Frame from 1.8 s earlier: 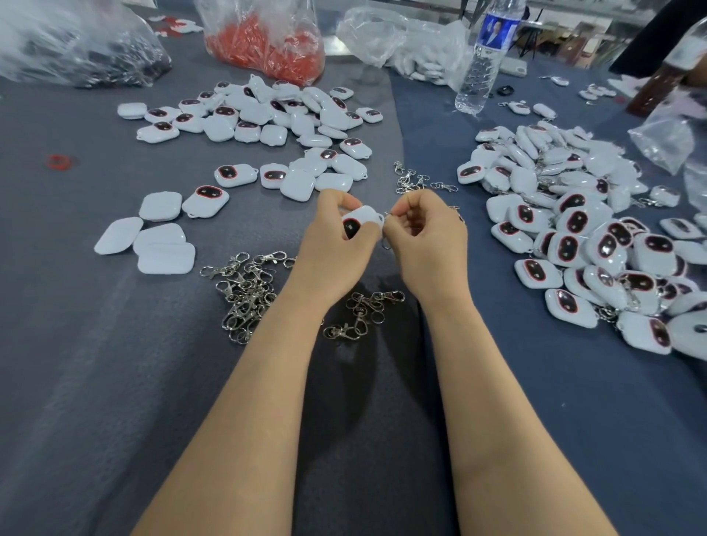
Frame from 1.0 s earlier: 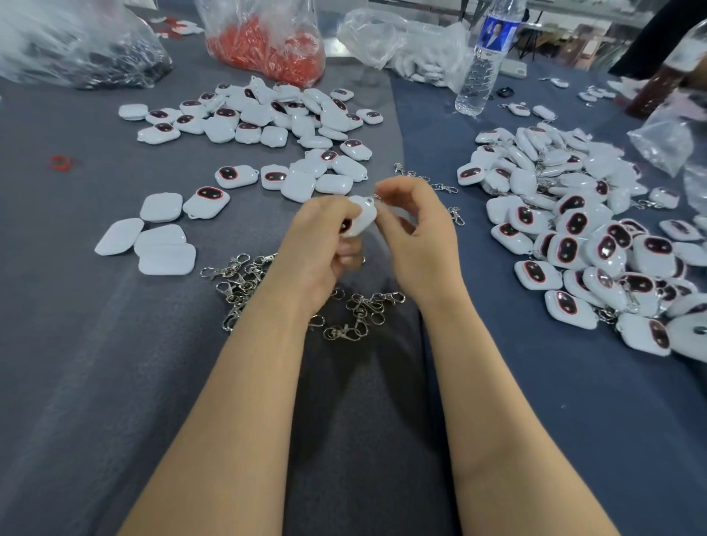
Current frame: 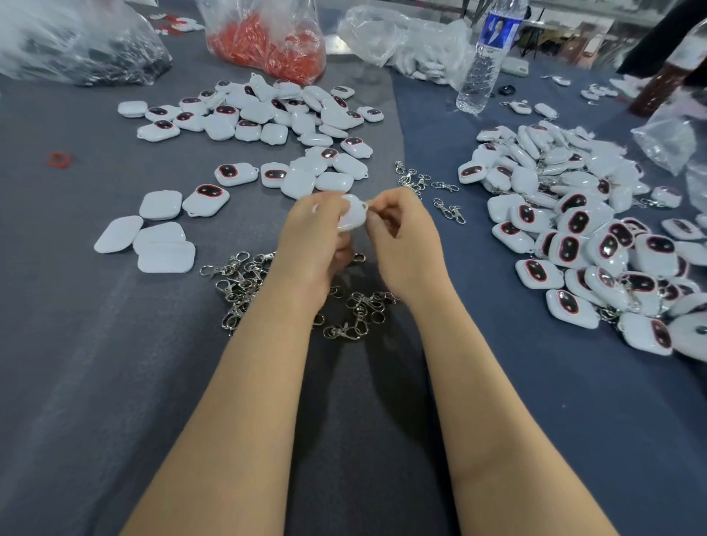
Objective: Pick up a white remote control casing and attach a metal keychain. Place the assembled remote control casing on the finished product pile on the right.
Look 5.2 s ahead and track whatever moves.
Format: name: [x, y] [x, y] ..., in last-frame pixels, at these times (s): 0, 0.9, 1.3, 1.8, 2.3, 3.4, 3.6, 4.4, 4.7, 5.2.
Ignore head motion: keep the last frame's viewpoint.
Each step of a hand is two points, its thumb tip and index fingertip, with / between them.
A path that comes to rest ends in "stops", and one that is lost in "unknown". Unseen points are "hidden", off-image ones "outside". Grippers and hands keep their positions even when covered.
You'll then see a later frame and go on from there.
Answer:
white remote casing with red-black button panel: [349, 212] [352, 215] [344, 213] [356, 215] [342, 209] [449, 194] [551, 207] [591, 217] [591, 217] hidden
left hand: [343, 207]/[348, 200] [356, 211]/[355, 198] [344, 212]/[348, 208] [362, 211]/[363, 198] [338, 202]/[343, 193] [448, 181]/[463, 170] [555, 195]/[562, 185] [572, 211]/[576, 208] [424, 163]/[429, 153] [142, 167]/[146, 156]
right hand: [369, 214]/[367, 214] [374, 231]/[364, 233] [361, 206]/[359, 203] [376, 226]/[366, 227] [360, 215]/[354, 200] [470, 196]/[466, 188] [572, 210]/[584, 204] [617, 243]/[641, 213] [442, 185]/[442, 168] [180, 223]/[178, 195]

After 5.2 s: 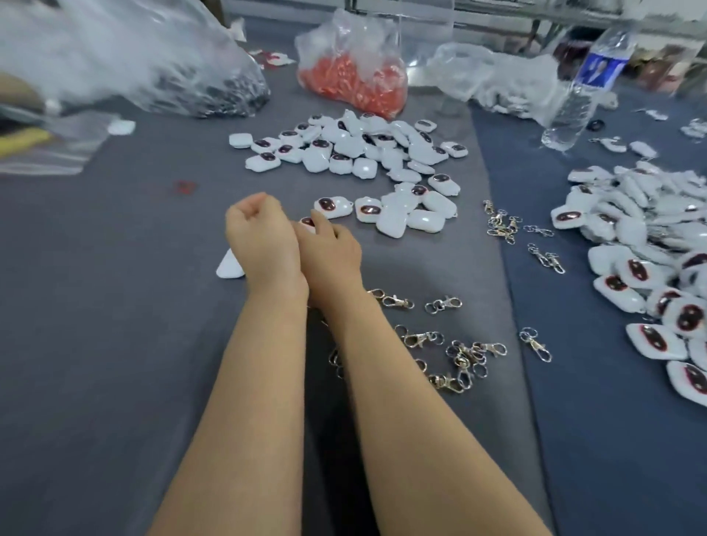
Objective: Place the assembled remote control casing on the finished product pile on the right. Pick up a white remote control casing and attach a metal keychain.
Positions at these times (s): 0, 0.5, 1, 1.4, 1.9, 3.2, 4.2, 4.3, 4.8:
white remote casing with red-black button panel: [308, 224] [427, 217] [410, 242] [424, 259] [435, 262] [438, 254] [435, 257] stops
metal keychain clasp: [443, 304] [443, 304] [437, 305] [483, 255] [471, 267] [474, 259] [471, 260] stops
left hand: [266, 204]/[268, 193] [417, 193]/[430, 216] [418, 240]/[403, 223] [431, 253]/[446, 240] [462, 254]/[461, 257] [465, 258]/[466, 263] [462, 257]/[465, 259] stops
right hand: [285, 253]/[283, 226] [427, 219]/[421, 195] [425, 298]/[428, 291] [477, 254]/[492, 252] [473, 258]/[464, 245] [476, 259]/[482, 256] [474, 263]/[477, 257] [475, 264]/[479, 258] [473, 259]/[468, 261]

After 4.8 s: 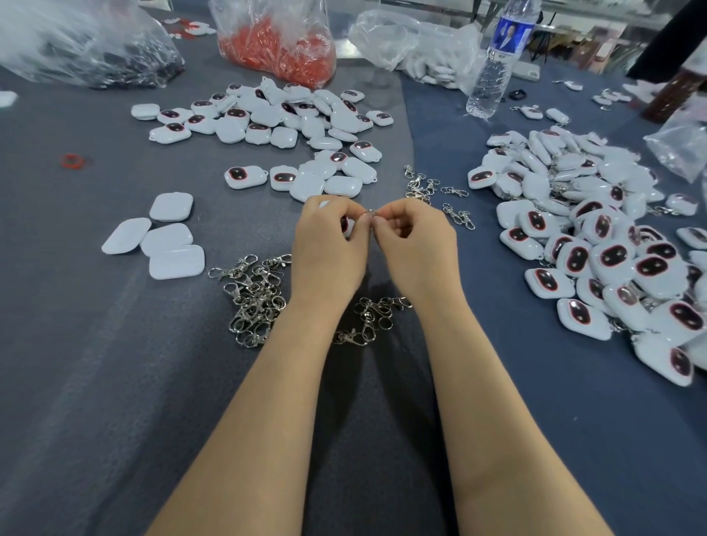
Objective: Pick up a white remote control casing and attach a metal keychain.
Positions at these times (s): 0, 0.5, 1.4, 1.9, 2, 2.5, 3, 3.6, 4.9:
white remote casing with red-black button panel: [341, 220] [341, 218] [342, 218] [342, 218] [342, 219] [361, 215] [355, 220] [345, 221] [342, 207]
metal keychain clasp: [371, 214] [371, 223] [373, 215] [368, 220] [370, 221] [386, 229] [379, 224] [367, 223] [367, 212]
left hand: [364, 214]/[366, 216] [364, 211]/[365, 215] [365, 215]/[366, 217] [360, 217]/[363, 219] [360, 217]/[363, 219] [375, 214]/[364, 188] [368, 215]/[355, 198] [356, 221]/[350, 206] [345, 209]/[347, 185]
right hand: [379, 216]/[372, 218] [379, 213]/[372, 214] [379, 217]/[379, 213] [373, 229]/[372, 223] [371, 231]/[373, 225] [396, 226]/[392, 221] [381, 226]/[381, 228] [376, 225]/[367, 220] [370, 215]/[366, 225]

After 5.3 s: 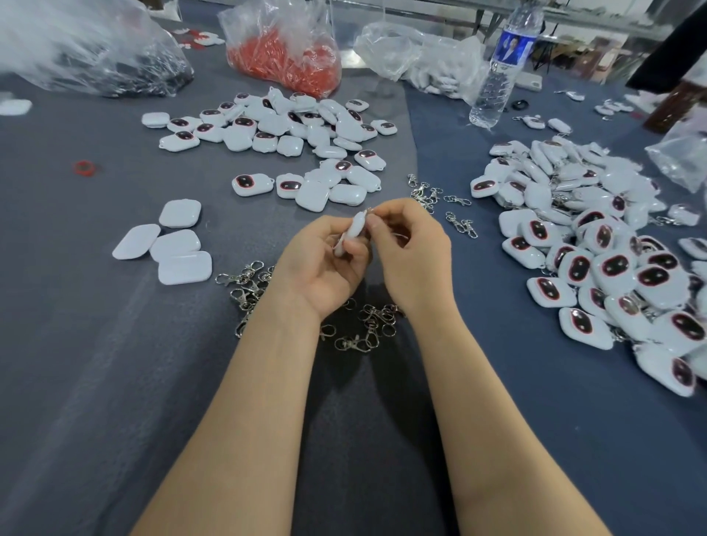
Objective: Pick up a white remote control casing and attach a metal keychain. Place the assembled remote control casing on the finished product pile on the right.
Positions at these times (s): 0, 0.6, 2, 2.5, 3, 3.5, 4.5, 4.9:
white remote casing with red-black button panel: [353, 229] [349, 214] [341, 222] [412, 208] [635, 254] hidden hidden hidden
metal keychain clasp: [371, 214] [375, 220] [375, 230] [434, 261] hidden hidden hidden hidden
left hand: [363, 226]/[380, 222] [352, 216]/[357, 193] [343, 221]/[342, 201] [412, 203]/[411, 177] [642, 250]/[611, 243] [528, 194]/[527, 187] [297, 160]/[284, 145] [308, 165]/[303, 159]
right hand: [371, 217]/[368, 216] [374, 226]/[373, 230] [383, 231]/[375, 227] [422, 218]/[423, 225] [658, 267]/[671, 252] [562, 212]/[564, 192] [310, 149]/[318, 130] [319, 152]/[318, 156]

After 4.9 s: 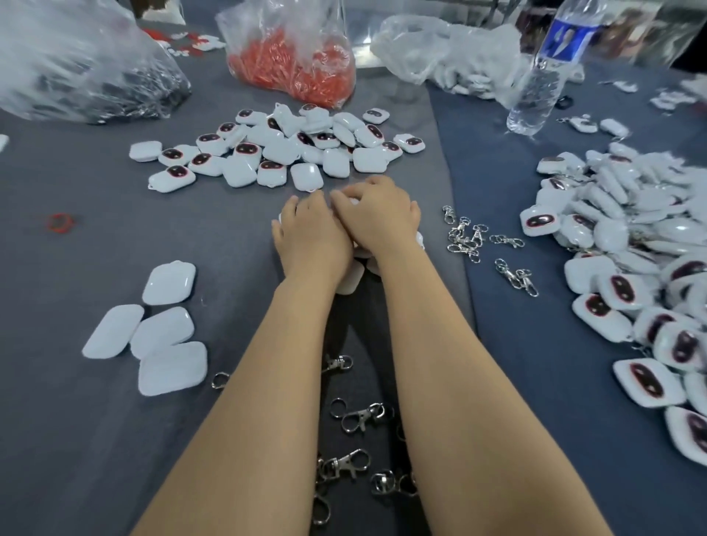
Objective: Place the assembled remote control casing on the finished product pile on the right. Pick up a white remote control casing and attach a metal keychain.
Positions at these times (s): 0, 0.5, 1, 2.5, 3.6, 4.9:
white remote casing with red-black button panel: hidden [414, 276] [368, 290] [385, 311] [380, 287] [380, 301]
metal keychain clasp: [359, 416] [359, 416] [359, 416] [448, 301] [422, 309] [425, 321]
bunch of white remote casings: [350, 245] [373, 386] stops
left hand: [324, 205]/[318, 194] [335, 245]/[352, 233] [371, 280]/[386, 283] [423, 293]/[433, 318] [406, 304]/[403, 311] [413, 300]/[414, 304]
right hand: [336, 189]/[335, 190] [405, 277]/[397, 257] [410, 316]/[416, 292] [439, 300]/[454, 294] [426, 303]/[415, 300] [432, 309]/[426, 305]

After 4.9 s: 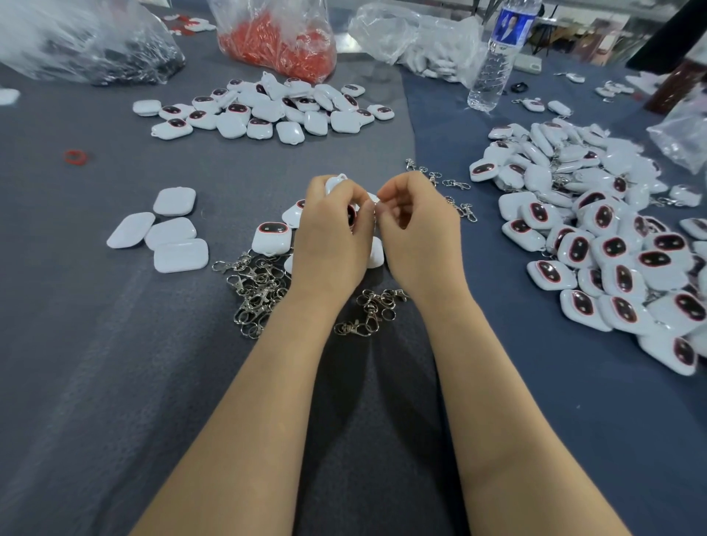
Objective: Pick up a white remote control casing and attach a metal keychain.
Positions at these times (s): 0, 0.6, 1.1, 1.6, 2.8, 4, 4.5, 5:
white remote casing with red-black button panel: [344, 201] [342, 201] [345, 204] [344, 203] [368, 212] [358, 201] [349, 198] [348, 208]
metal keychain clasp: [376, 211] [374, 211] [379, 209] [377, 208] [398, 207] [378, 188] [378, 194] [371, 196]
left hand: [368, 199]/[369, 205] [362, 202]/[365, 206] [368, 204]/[369, 207] [366, 200]/[368, 203] [384, 209]/[382, 188] [362, 199]/[377, 193] [351, 198]/[357, 181] [348, 207]/[356, 199]
right hand: [383, 208]/[376, 199] [379, 209]/[369, 204] [384, 201]/[377, 209] [383, 202]/[382, 198] [404, 211]/[402, 205] [381, 186]/[375, 186] [378, 201]/[373, 206] [375, 199]/[367, 203]

